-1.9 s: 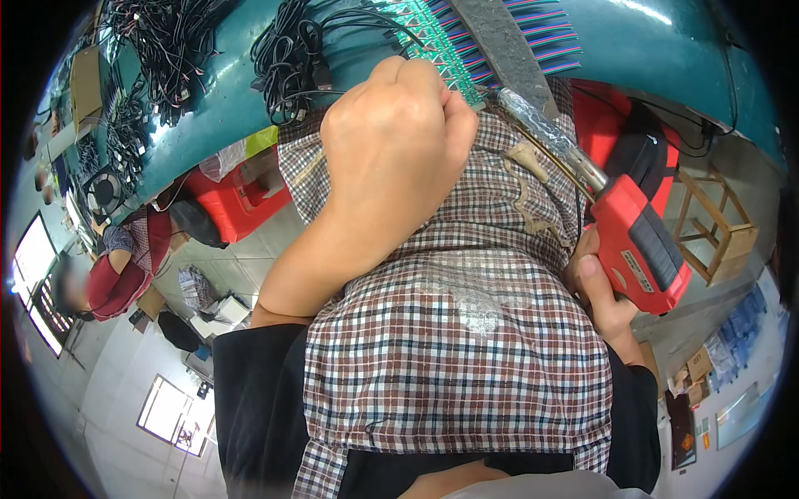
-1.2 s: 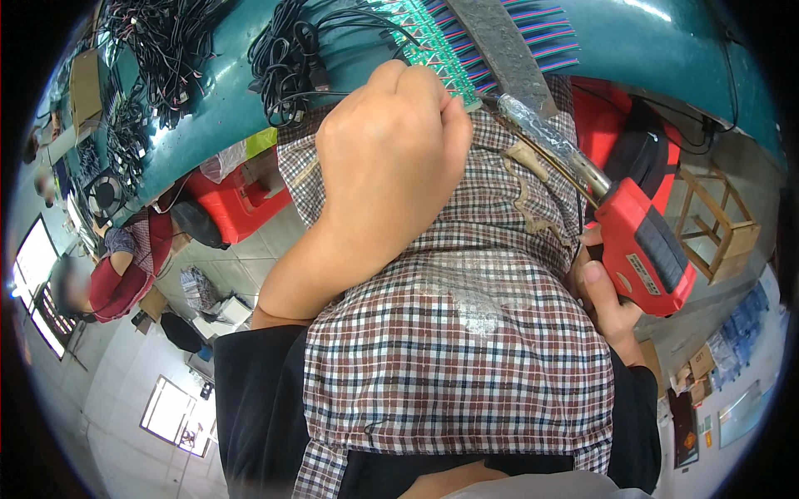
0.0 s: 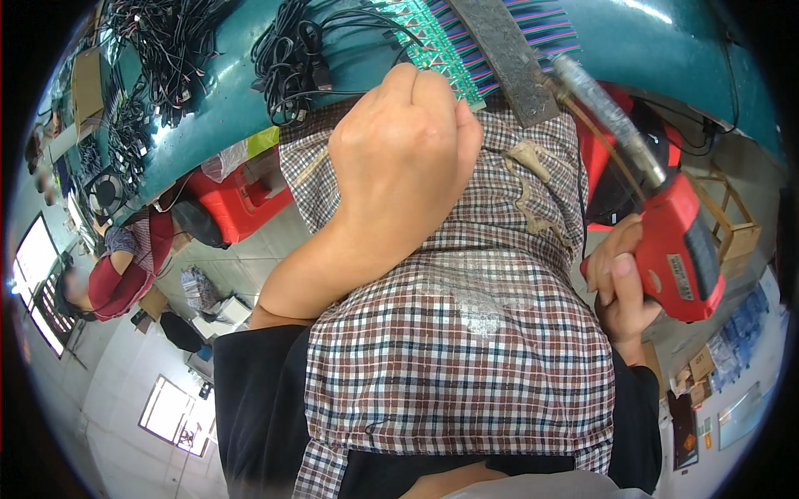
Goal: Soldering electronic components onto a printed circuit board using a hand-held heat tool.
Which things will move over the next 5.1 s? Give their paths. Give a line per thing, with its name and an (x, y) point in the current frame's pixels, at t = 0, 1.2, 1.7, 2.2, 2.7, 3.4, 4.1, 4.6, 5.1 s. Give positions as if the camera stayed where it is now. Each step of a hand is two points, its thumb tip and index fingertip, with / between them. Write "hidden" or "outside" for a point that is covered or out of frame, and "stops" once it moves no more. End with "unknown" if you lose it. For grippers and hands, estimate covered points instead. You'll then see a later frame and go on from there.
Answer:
red soldering gun: (674, 231) (510, 4) (734, 126) (711, 91) (706, 113) (708, 155) (717, 162) (561, 36) (516, 69)
green circuit board with black cables: (433, 44) (438, 39) (305, 104) (115, 116) stops
green circuit board with colored wires: hidden hidden hidden hidden hidden hidden (437, 3) (440, 9) (420, 32)
dark metal bar with red end: (506, 52) outside (629, 13) (607, 19) (611, 39) (619, 57) (631, 45) outside (475, 14)
left hand: (456, 113)/(436, 115) outside (200, 90)/(184, 66) (89, 133)/(84, 137) outside outside outside (456, 12)/(426, 27) (419, 46)/(401, 54)
right hand: (615, 253)/(613, 262) (497, 52)/(550, 5) (623, 66)/(667, 65) (604, 63)/(656, 53) (609, 82)/(666, 82) (612, 113)/(671, 113) (614, 107)/(687, 106) (504, 53)/(585, 21) (499, 89)/(550, 49)

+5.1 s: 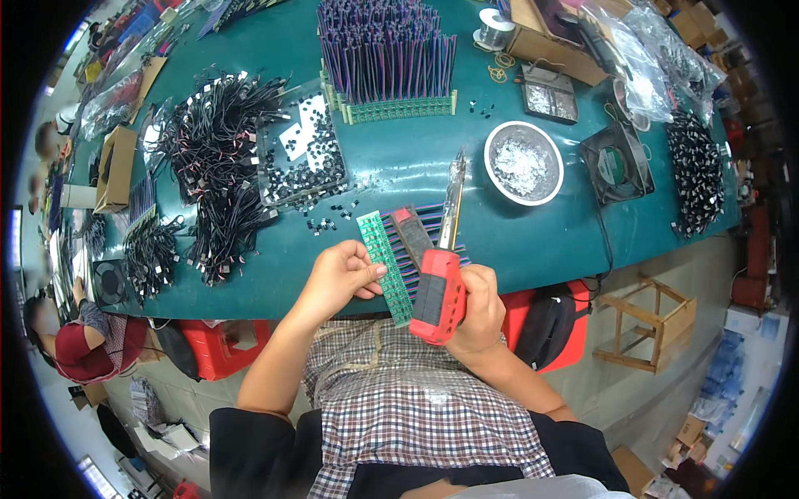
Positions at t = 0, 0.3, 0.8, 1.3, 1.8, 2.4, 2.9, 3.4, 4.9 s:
red soldering gun: (438, 284) (452, 264) (512, 254) (491, 253) (460, 254) (470, 250) (480, 248) (475, 250) (509, 299)
green circuit board with colored wires: (386, 268) (382, 262) (429, 259) (397, 267) (397, 267) (390, 269) stops
dark metal bar with red end: (417, 249) (416, 242) (459, 246) (437, 255) (423, 252) (415, 248) (417, 246) (414, 247) (417, 259)
small black three-pin component: hidden hidden hidden hidden (354, 209) (409, 260) (399, 247) (398, 253) (369, 236)
left hand: (383, 265)/(371, 268) (385, 265)/(376, 263) (448, 265)/(438, 267) (366, 210)/(359, 205) (350, 206)/(351, 200) (401, 257)/(404, 252) (392, 244)/(394, 238) (391, 253)/(394, 247) (366, 243)/(365, 233)
right hand: (429, 295)/(456, 273) (430, 287)/(458, 262) (480, 279)/(510, 256) (461, 279)/(493, 254) (436, 278)/(468, 251) (437, 267)/(468, 245) (443, 273)/(471, 245) (447, 276)/(471, 245) (469, 337)/(476, 326)

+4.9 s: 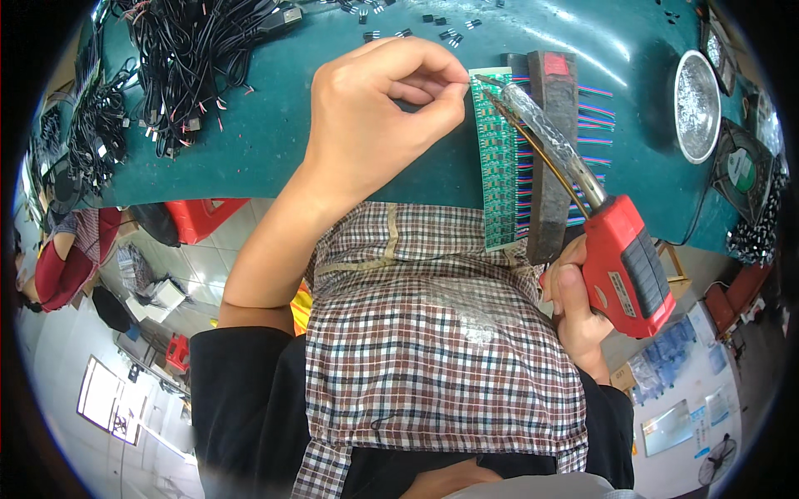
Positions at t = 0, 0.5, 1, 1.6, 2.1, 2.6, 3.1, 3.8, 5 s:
red soldering gun: (619, 247) (627, 252) (632, 252) (637, 257) (645, 264) (644, 269) (632, 264) (624, 259) (621, 255)
small black three-pin component: hidden hidden hidden hidden (448, 38) (458, 78) (473, 91) stops
left hand: (451, 87)/(456, 72) (455, 86)/(460, 71) (457, 85)/(460, 74) (459, 87)/(460, 75) (457, 25)/(454, 20) (442, 82)/(438, 65) (453, 98)/(458, 83) stops
right hand: (555, 269)/(567, 255) (564, 269)/(573, 259) (563, 272)/(576, 260) (573, 272)/(580, 270) (582, 273)/(584, 283) (581, 279)/(582, 285) (566, 280)/(574, 262) (560, 278)/(573, 254) (560, 275)/(571, 262)

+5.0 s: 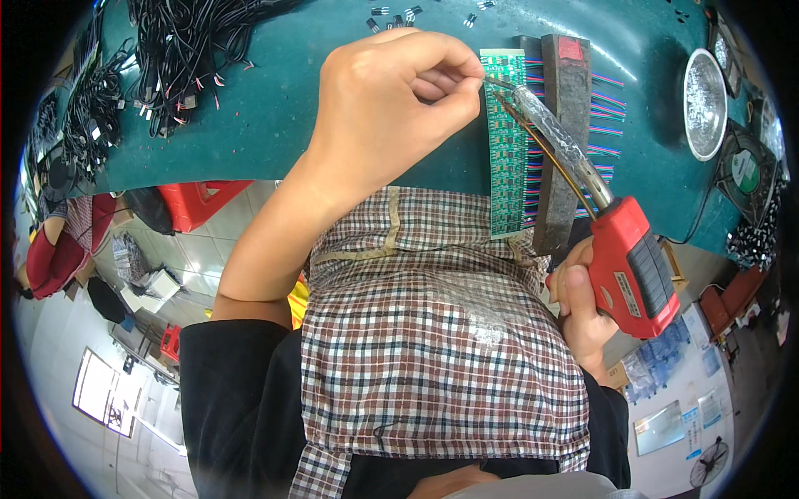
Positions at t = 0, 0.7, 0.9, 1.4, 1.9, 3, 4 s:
red soldering gun: (625, 249) (634, 257) (638, 259) (645, 266) (645, 267) (625, 260) (619, 254)
small black three-pin component: hidden hidden hidden (479, 6) (483, 91) (484, 89) hidden
left hand: (463, 82)/(471, 66) (462, 80)/(467, 65) (463, 79)/(466, 66) (491, 7)/(475, 4) (462, 94)/(466, 80) (465, 92)/(472, 81) unknown
right hand: (565, 268)/(575, 255) (567, 273)/(575, 269) (575, 271)/(579, 274) (581, 273)/(585, 280) (581, 274)/(584, 280) (565, 272)/(577, 254) (561, 272)/(574, 261)

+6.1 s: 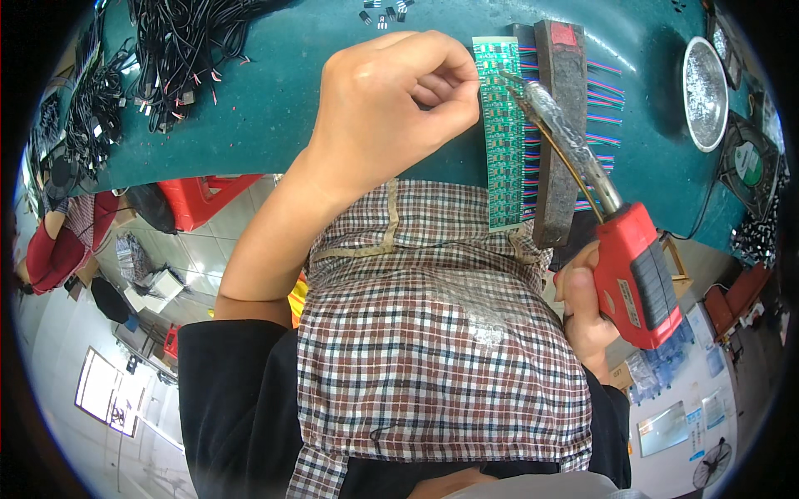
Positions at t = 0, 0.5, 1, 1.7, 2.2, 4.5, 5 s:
red soldering gun: (632, 257) (622, 251) (622, 260) (709, 317) (683, 286) (623, 255) (643, 263)
right hand: (571, 265)/(587, 256) (561, 266)/(575, 262) (560, 271)/(573, 262) (670, 283)/(675, 257) (621, 277)/(640, 247) (565, 268)/(575, 265) (581, 274)/(590, 248)

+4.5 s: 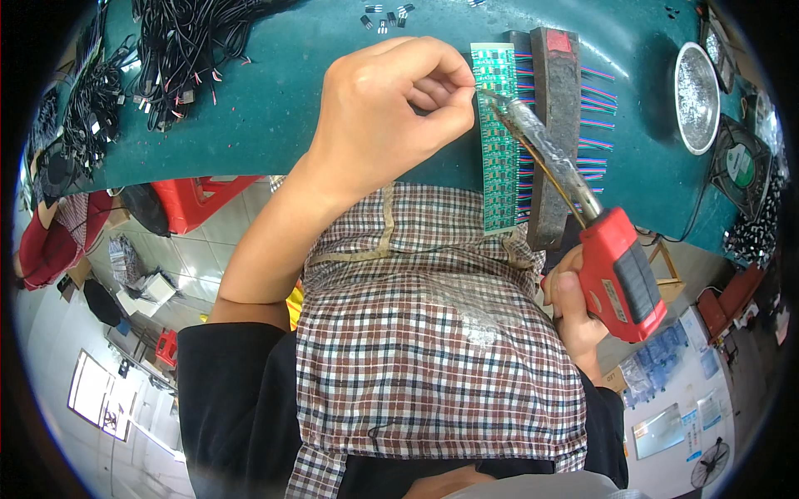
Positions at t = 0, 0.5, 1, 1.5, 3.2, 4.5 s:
red soldering gun: (615, 257) (636, 265) (641, 272) (636, 272) (613, 259) (611, 262)
right hand: (558, 271)/(568, 268) (575, 277)/(583, 251) (581, 279)/(588, 254) (575, 281)/(584, 254) (556, 275)/(564, 270) (557, 277)/(566, 272)

